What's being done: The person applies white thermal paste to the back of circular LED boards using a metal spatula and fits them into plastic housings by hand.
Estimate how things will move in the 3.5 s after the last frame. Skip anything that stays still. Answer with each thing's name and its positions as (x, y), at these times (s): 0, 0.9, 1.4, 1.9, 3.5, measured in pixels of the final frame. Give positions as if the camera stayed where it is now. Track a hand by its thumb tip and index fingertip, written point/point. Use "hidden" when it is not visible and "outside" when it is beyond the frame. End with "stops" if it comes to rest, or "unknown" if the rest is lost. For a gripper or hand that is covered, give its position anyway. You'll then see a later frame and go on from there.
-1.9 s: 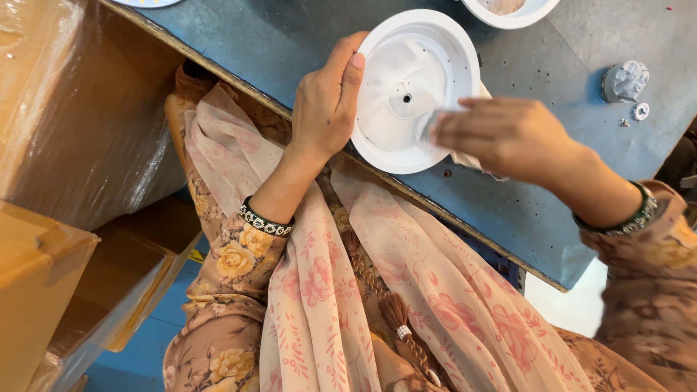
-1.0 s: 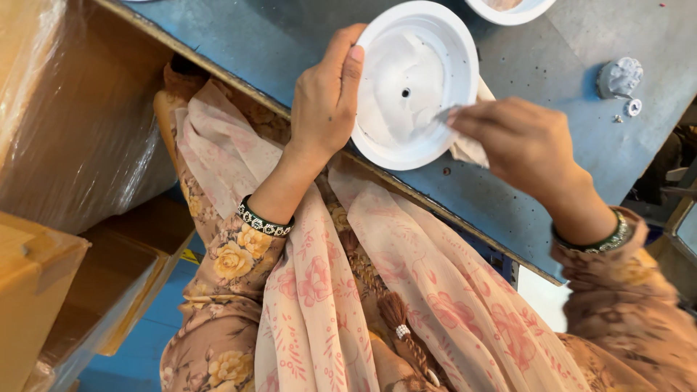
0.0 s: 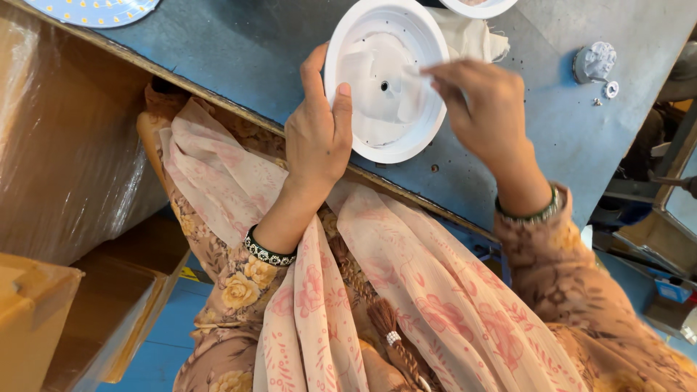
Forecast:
metal spatula: (418, 74) (483, 67) (469, 76) (466, 75) (353, 161)
circular LED board: (92, 7) (92, 7) hidden hidden (265, 105)
left hand: (342, 86)/(327, 45) (313, 75)/(290, 48) unknown
right hand: (442, 85)/(428, 75) (487, 73)/(486, 54) (480, 75)/(476, 57) (477, 75)/(474, 59) (385, 169)/(374, 163)

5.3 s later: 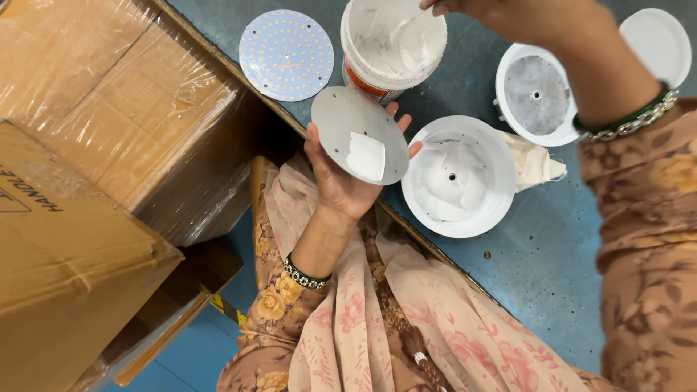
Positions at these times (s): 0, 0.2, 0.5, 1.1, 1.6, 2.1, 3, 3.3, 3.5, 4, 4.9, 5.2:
metal spatula: hidden hidden (398, 96) (383, 171) (391, 148) (398, 174) (392, 196) (395, 202) (396, 206) (407, 225) (378, 195) (411, 159)
circular LED board: (359, 135) (361, 135) (362, 146) (364, 169) (373, 179) (382, 179) (386, 177) (383, 176) (381, 175) (375, 173) (372, 190) (378, 196)
left hand: (308, 128)/(366, 93) (301, 133)/(368, 88) (294, 150)/(373, 92) (318, 198)/(354, 94) (349, 230)/(357, 106) (376, 242)/(362, 106) (369, 226)/(362, 110) (362, 222)/(358, 111) (359, 212)/(358, 112) (358, 208)/(350, 112) (350, 244)/(358, 117) (359, 258)/(362, 118)

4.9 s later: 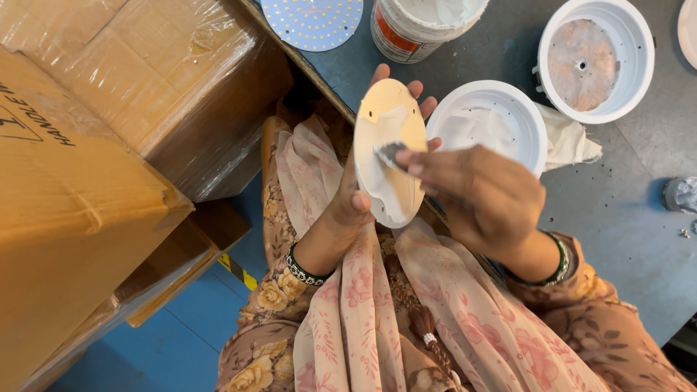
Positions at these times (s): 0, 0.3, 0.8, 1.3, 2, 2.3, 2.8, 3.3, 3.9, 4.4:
metal spatula: (396, 157) (436, 121) (393, 141) (404, 132) (399, 174) (434, 118) (398, 129) (398, 175) (392, 124) (414, 181)
circular LED board: (390, 152) (395, 158) (391, 158) (392, 163) (383, 153) (375, 160) (366, 152) (348, 131) (363, 137) (353, 117)
left hand: (363, 204)/(382, 74) (371, 220)/(387, 74) (375, 221)/(386, 76) (374, 236)/(388, 82) (362, 219)/(381, 75) (334, 206)/(386, 79) (314, 181)/(375, 83) (292, 143)/(351, 73) (303, 158)/(373, 71) (287, 124)/(361, 61)
right hand: (431, 171)/(420, 162) (473, 138)/(468, 127) (416, 173)/(411, 156) (442, 141)/(433, 132) (442, 175)/(439, 170) (463, 121)/(463, 112) (429, 144)/(423, 136) (415, 198)/(413, 187) (427, 138)/(417, 133) (427, 202)/(436, 190)

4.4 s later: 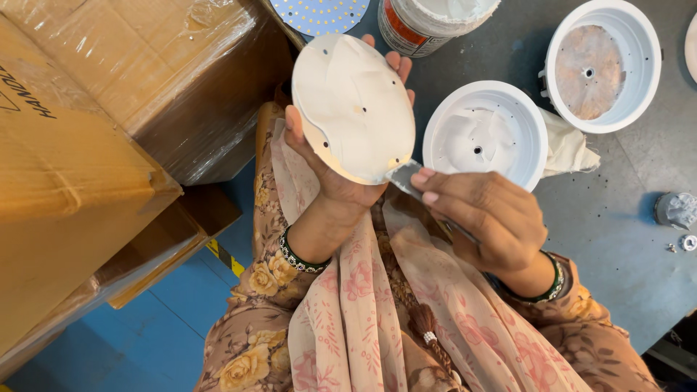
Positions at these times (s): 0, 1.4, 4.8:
metal spatula: (412, 180) (627, 189) (582, 169)
circular LED board: (353, 109) (508, 149) hidden
left hand: (284, 111)/(365, 51) (493, 216)/(529, 94) (218, 44)/(188, 25)
right hand: (423, 202)/(433, 191) (644, 201)/(635, 191) (596, 173)/(591, 173)

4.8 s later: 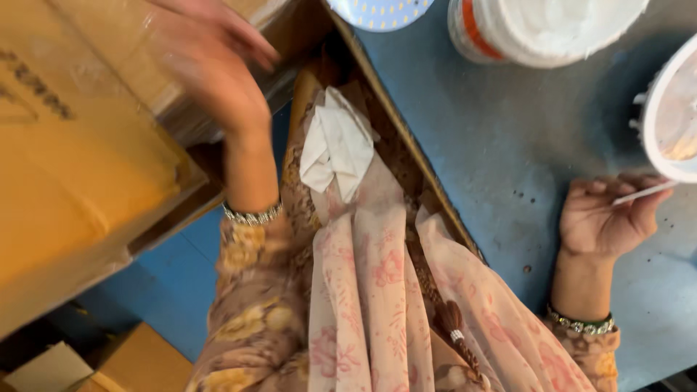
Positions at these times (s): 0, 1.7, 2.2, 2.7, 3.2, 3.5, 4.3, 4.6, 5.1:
metal spatula: (643, 193) (621, 252) (645, 250) (694, 1) (565, 2) (587, 10) (637, 28) (613, 42) (589, 70)
white paste tub with orange label: (544, 24) (544, 24) (544, 24) outside (560, 28) (567, 47) (567, 32) (573, 38) (569, 40)
white round plastic housing: (675, 109) hidden (596, 173) (593, 191) stops
right hand: (658, 200)/(652, 201) (642, 259)/(640, 261) (665, 258)/(657, 255) outside (607, 31)/(589, 9) (540, 88)/(513, 69) (655, 29)/(644, 12) (623, 46)/(619, 22) (614, 67)/(602, 47)

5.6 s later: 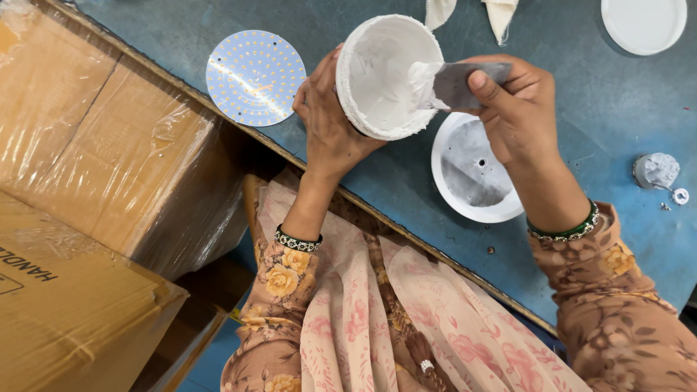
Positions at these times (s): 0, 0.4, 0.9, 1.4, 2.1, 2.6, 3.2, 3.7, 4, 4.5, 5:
metal spatula: (462, 85) (468, 99) (533, 93) (527, 144) (457, 142) (483, 161) (521, 151) (497, 140) (480, 127) (488, 121) (446, 163)
white paste tub with orange label: (389, 77) (386, 74) (338, 47) (340, 67) stops
left hand: (403, 126)/(338, 58) (402, 125)/(335, 56) (365, 103)/(272, 66) (439, 138)/(427, 128) (437, 139)/(435, 128) (435, 139)/(432, 128) (432, 137)/(429, 125) (434, 132)/(433, 123) (437, 129)/(436, 119) stops
right hand: (477, 74)/(463, 70) (483, 89)/(470, 84) (560, 95)/(546, 88) (525, 146)/(522, 134) (479, 153)/(464, 144) (510, 169)/(488, 163) (522, 155)/(523, 141) (497, 143)/(498, 128) (480, 131)/(481, 115) (488, 122)/(483, 109) (475, 174)/(449, 167)

